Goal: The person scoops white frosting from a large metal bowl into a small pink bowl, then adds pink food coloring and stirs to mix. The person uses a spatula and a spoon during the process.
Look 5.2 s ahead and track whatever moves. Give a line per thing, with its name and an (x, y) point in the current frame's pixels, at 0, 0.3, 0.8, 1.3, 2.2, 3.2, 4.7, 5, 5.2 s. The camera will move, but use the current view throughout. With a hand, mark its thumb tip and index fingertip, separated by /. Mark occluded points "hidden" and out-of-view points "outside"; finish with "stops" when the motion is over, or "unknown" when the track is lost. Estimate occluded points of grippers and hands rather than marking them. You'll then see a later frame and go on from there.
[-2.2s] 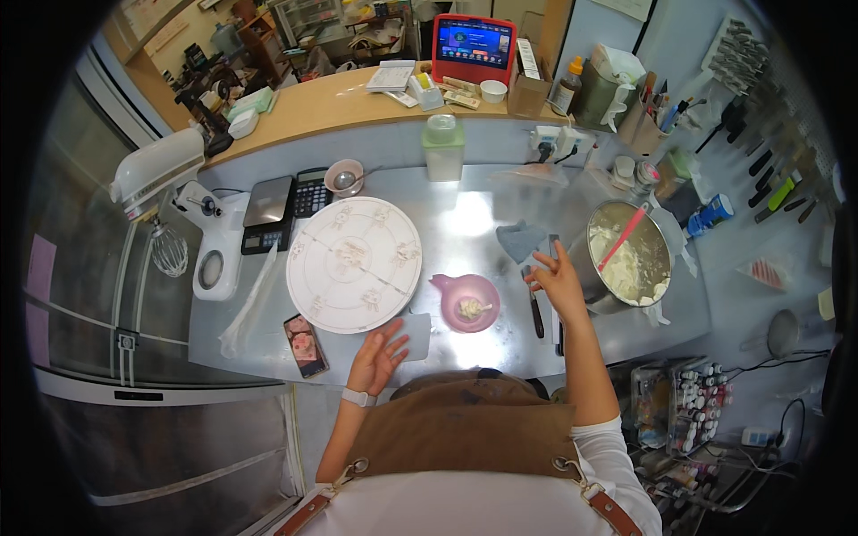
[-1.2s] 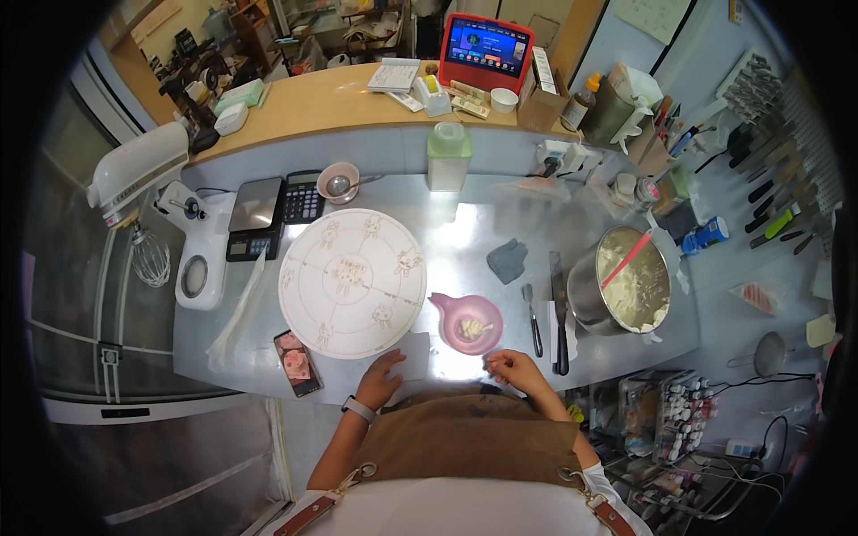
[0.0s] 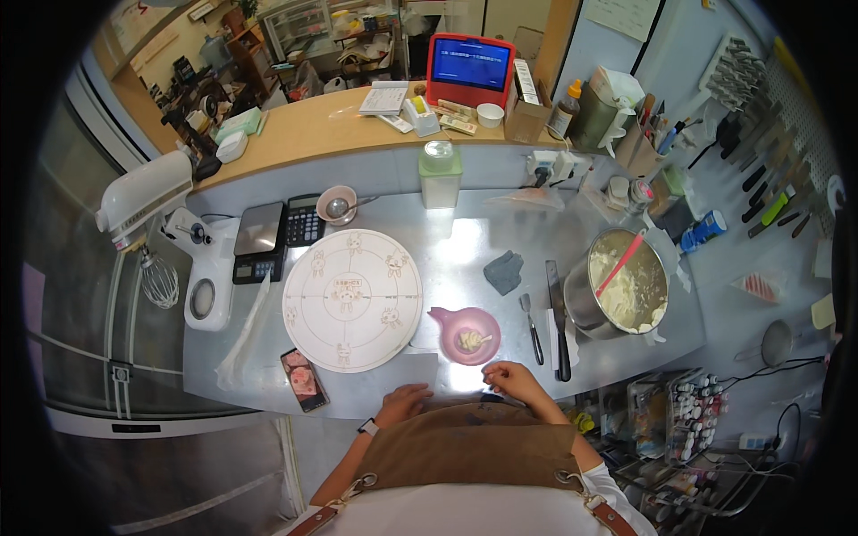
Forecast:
large pink-handled spatula: (619, 264) (619, 264) (619, 264) (619, 264) (652, 239) (669, 316) (649, 234) (648, 250) (617, 237)
left hand: (420, 408)/(430, 393) (423, 412)/(430, 404) (421, 415)/(421, 407) (433, 397)/(435, 389) (583, 260)/(576, 248) (586, 294)/(567, 266) (590, 296)/(579, 266) (583, 272)/(583, 258) (589, 263)/(589, 246)
right hand: (489, 378)/(485, 374) (490, 375)/(486, 373) (507, 384)/(504, 381) (642, 280)/(638, 277) (678, 232)/(667, 230) (715, 327)/(694, 317) (678, 239)/(676, 238) (677, 244)/(664, 240) (650, 233)/(632, 230)

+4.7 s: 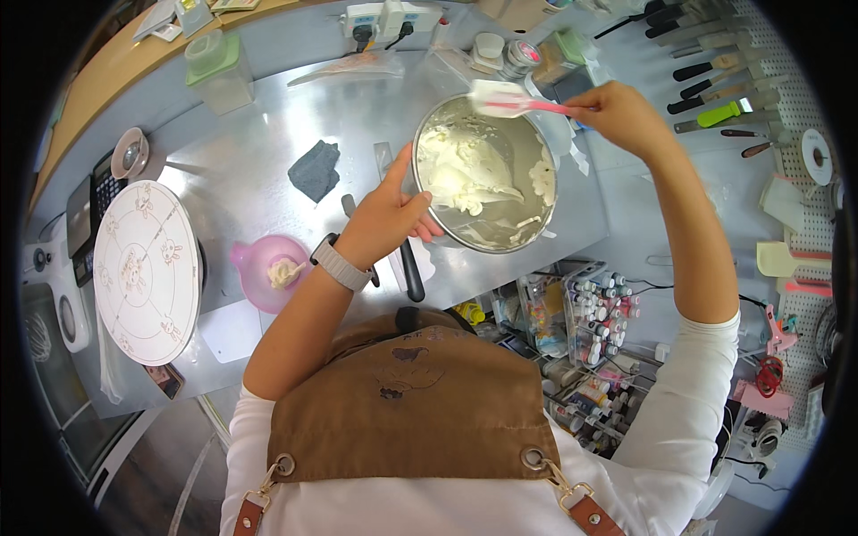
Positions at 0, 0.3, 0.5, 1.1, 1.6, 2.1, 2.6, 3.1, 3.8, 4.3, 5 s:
large pink-handled spatula: (524, 103) (520, 128) (470, 106) (529, 236) (542, 243) (598, 192) (489, 122) (552, 180) (496, 228) (333, 235) (592, 177)
left hand: (425, 198)/(410, 151) (411, 162)/(416, 140) (423, 147)/(427, 122) (423, 169)/(420, 138) (418, 195)/(385, 161) (438, 224)/(407, 169) (431, 223)/(407, 176) (417, 183)/(402, 146) (372, 343)/(380, 313) (278, 380)/(275, 356) (161, 375)/(149, 374)
right hand: (575, 116)/(571, 113) (572, 123)/(550, 114) (527, 103)/(497, 97) (576, 243)/(559, 236) (598, 276)/(584, 257) (635, 209)/(629, 207) (552, 118)/(539, 112) (595, 166)/(585, 168) (512, 287)/(503, 255) (394, 276)/(372, 254) (612, 233)/(613, 210)

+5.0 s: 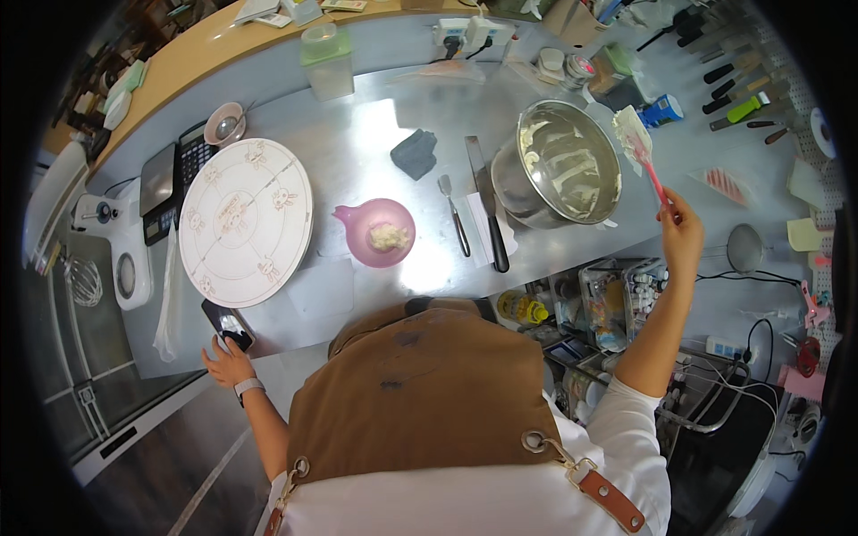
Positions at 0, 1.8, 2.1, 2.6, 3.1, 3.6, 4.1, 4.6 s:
large pink-handled spatula: (645, 159) (631, 212) (624, 149) (604, 191) (669, 170) (649, 189) (594, 180) (420, 223)
left hand: (226, 337)/(212, 336) (216, 368)/(209, 366) (219, 368)/(212, 364) (226, 375)/(219, 372) (215, 368)/(210, 366) (225, 390)/(220, 387) (224, 381)/(218, 377) (236, 375)/(230, 372)
right hand: (664, 206)/(664, 188) (689, 191)/(673, 187) (664, 146)/(655, 141) (648, 212)/(633, 197) (705, 196)/(696, 183) (700, 209)/(687, 197) (650, 197)/(641, 193) (468, 255)/(453, 238)

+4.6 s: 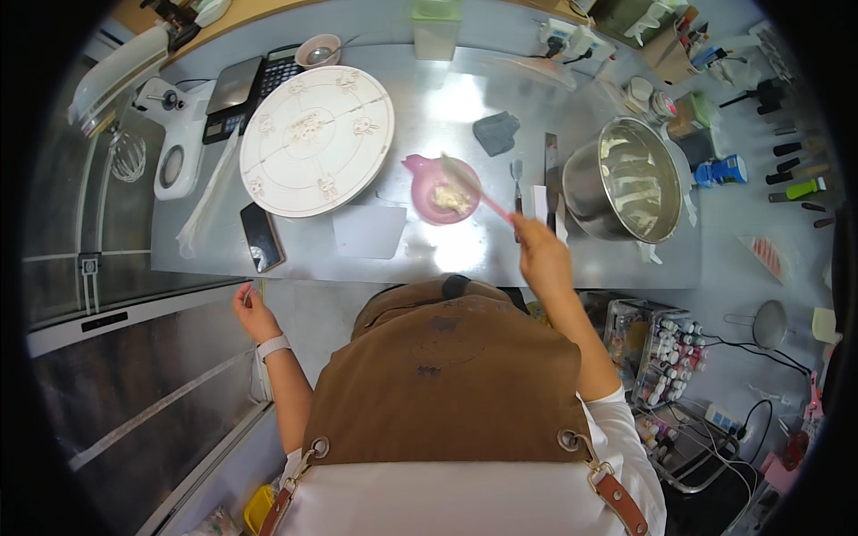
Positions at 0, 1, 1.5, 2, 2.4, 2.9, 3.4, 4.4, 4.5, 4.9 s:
large pink-handled spatula: (484, 196) (653, 182) (647, 180) (653, 170) (646, 177) stops
left hand: (250, 290)/(245, 285) (261, 255)/(246, 242) (270, 253)/(255, 242) (263, 256)/(248, 246) (261, 261)/(252, 253) (368, 300)/(381, 289) (403, 276)/(408, 277) (447, 230)/(440, 235) (443, 231)/(438, 233) (422, 239)/(427, 228)
right hand: (524, 237)/(515, 216) (663, 167)/(653, 152) (645, 166)/(637, 151) (601, 185)/(592, 170) (569, 202)/(555, 187) (505, 323)/(499, 314) (514, 348)/(511, 348) (671, 387)/(657, 388) (679, 381)/(671, 382) (692, 359)/(698, 364)

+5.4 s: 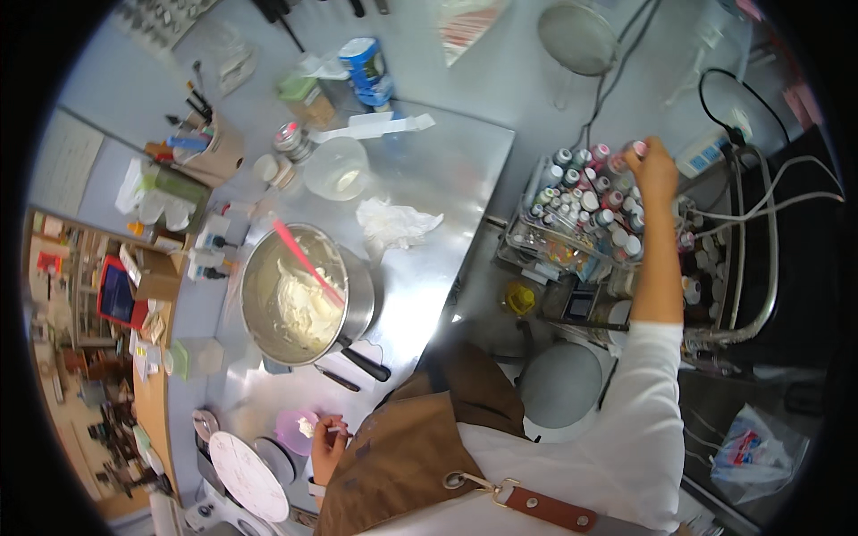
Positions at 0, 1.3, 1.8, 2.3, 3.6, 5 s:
pink food coloring bottle: (630, 155) (377, 406) (305, 441) (292, 479) (289, 463) (242, 425)
small pink spatula: hidden hidden outside (309, 372) (306, 431) (301, 416)
left hand: (346, 429)/(340, 418) (401, 421)/(353, 372) (327, 445)/(298, 431) (307, 471)/(284, 471) (304, 463)/(281, 460) (246, 417)/(230, 425)
right hand: (631, 149)/(645, 146) outside unknown

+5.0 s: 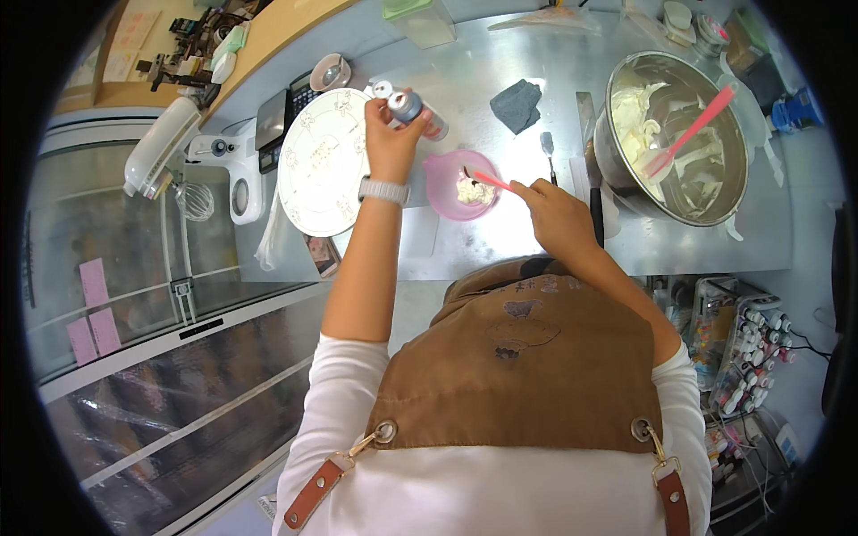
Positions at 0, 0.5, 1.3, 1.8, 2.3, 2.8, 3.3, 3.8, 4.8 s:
small pink bowl with spout: (463, 185) (463, 185) (487, 203) (484, 203) (482, 186) (480, 188) (471, 182) (475, 184) (481, 177)
pink food coloring bottle: (417, 115) (446, 110) stops
small pink spatula: (491, 181) (498, 186) (505, 199) (512, 207) (506, 163) (501, 162) (501, 184) (500, 201) (510, 162)
left hand: (429, 113)/(395, 99) (449, 129)/(428, 117) (485, 235)/(464, 221) (484, 230)/(454, 218) (481, 223)/(454, 212) (473, 224)/(448, 209) (472, 218)/(443, 210) (471, 222)/(449, 203) (478, 211)/(445, 204)
right hand: (540, 207)/(518, 188) (538, 207)/(527, 194) (535, 200)/(524, 197) (549, 202)/(539, 195) (538, 181)/(529, 175) (548, 175)/(525, 161) (534, 193)/(529, 195) (544, 204)/(533, 202) (553, 165)/(534, 156)

